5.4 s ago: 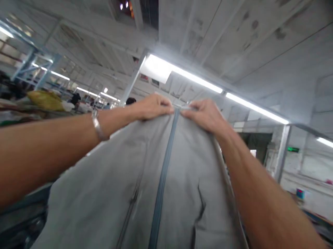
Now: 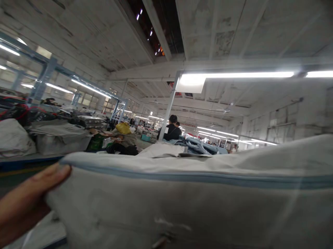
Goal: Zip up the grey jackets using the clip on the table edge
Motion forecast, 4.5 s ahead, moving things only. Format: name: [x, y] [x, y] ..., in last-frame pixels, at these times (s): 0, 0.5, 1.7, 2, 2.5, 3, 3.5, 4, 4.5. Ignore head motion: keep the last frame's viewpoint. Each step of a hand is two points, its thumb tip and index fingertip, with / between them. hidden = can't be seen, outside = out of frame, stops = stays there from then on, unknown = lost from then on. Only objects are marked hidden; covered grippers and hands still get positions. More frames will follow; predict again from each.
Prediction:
grey jacket with blue zipper: hidden outside outside outside outside outside outside [204, 246] [203, 245]

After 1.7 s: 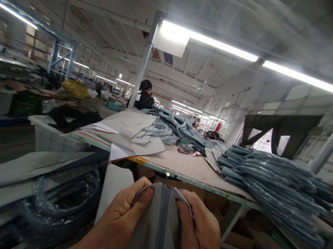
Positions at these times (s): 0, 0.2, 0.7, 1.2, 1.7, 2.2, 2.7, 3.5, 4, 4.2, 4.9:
grey jacket with blue zipper: [162, 223] [160, 231] [158, 241] [132, 205] [158, 192] [161, 186] stops
left hand: [156, 188]/[151, 208] [159, 195]/[147, 216] [163, 168]/[149, 185] [168, 155]/[159, 158] [168, 170]/[161, 176] stops
right hand: [180, 202]/[173, 203] [172, 210]/[171, 212] [241, 225]/[237, 217] [216, 184]/[219, 194] [177, 177]/[181, 183] [173, 177]/[178, 184] [172, 177]/[176, 183] stops

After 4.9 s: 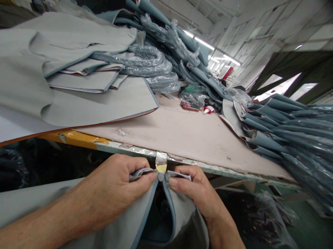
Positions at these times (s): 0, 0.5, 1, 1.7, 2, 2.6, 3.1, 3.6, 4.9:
grey jacket with blue zipper: [139, 221] [141, 217] [144, 207] [143, 207] [141, 208] [136, 208] [135, 212] [133, 213] [139, 210]
left hand: [157, 174]/[142, 188] [157, 171]/[141, 189] [161, 165]/[149, 180] [156, 173]/[145, 185] [160, 182]/[152, 186] [157, 185]/[145, 187] [153, 190]/[149, 188] [153, 188]/[150, 185] [162, 180]/[151, 185]
right hand: [167, 182]/[177, 192] [167, 179]/[176, 189] [167, 171]/[174, 184] [166, 174]/[173, 186] [166, 174]/[173, 187] [166, 179]/[177, 190] [167, 183]/[177, 194] [168, 186]/[177, 195] [167, 180]/[178, 190]

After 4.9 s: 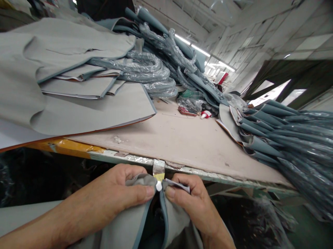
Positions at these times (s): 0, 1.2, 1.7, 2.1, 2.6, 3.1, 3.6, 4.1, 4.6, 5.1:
grey jacket with blue zipper: [134, 227] [133, 224] [132, 227] [130, 227] [132, 227] [134, 224] [136, 220] [134, 221] [133, 223] [131, 225]
left hand: [159, 192]/[148, 197] [155, 193]/[147, 195] [155, 193]/[148, 195] [153, 194]/[148, 195] [157, 192]/[146, 194] [156, 191]/[148, 193] [161, 187]/[153, 192] [155, 192]/[147, 194] [156, 192]/[147, 196] [154, 194]/[145, 197]
right hand: [165, 191]/[176, 202] [161, 198]/[169, 204] [163, 200]/[169, 205] [164, 201]/[171, 207] [163, 200]/[169, 206] [161, 193]/[170, 203] [162, 189]/[172, 202] [162, 196]/[171, 205] [163, 198]/[173, 206] [163, 199]/[172, 207]

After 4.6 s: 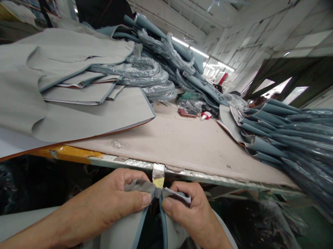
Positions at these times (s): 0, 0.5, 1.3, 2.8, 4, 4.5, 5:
grey jacket with blue zipper: [133, 230] [131, 232] [125, 243] [137, 230] [137, 231] [137, 234] [136, 237]
left hand: [156, 198]/[147, 201] [154, 200]/[145, 203] [156, 202]/[147, 203] [162, 193]/[155, 198] [158, 199]/[144, 202] [159, 202]/[148, 202] [161, 199]/[148, 202]
right hand: [164, 204]/[174, 211] [163, 204]/[173, 212] [164, 205]/[174, 213] [161, 192]/[172, 205] [157, 206]/[168, 212] [158, 209]/[170, 213] [158, 211]/[171, 214]

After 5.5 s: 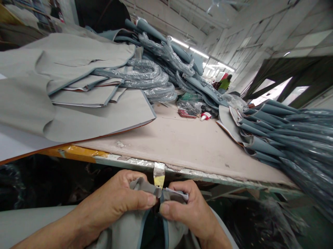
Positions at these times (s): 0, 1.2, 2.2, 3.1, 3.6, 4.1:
grey jacket with blue zipper: [136, 230] [140, 228] [146, 220] outside [146, 205] [168, 111]
left hand: [158, 200]/[142, 200] [160, 196]/[145, 200] [161, 183]/[151, 190] [177, 132]/[169, 132] [183, 93]/[180, 91] unknown
right hand: [159, 210]/[171, 212] [159, 207]/[171, 209] [162, 189]/[172, 198] [183, 146]/[185, 144] [191, 116]/[191, 117] unknown

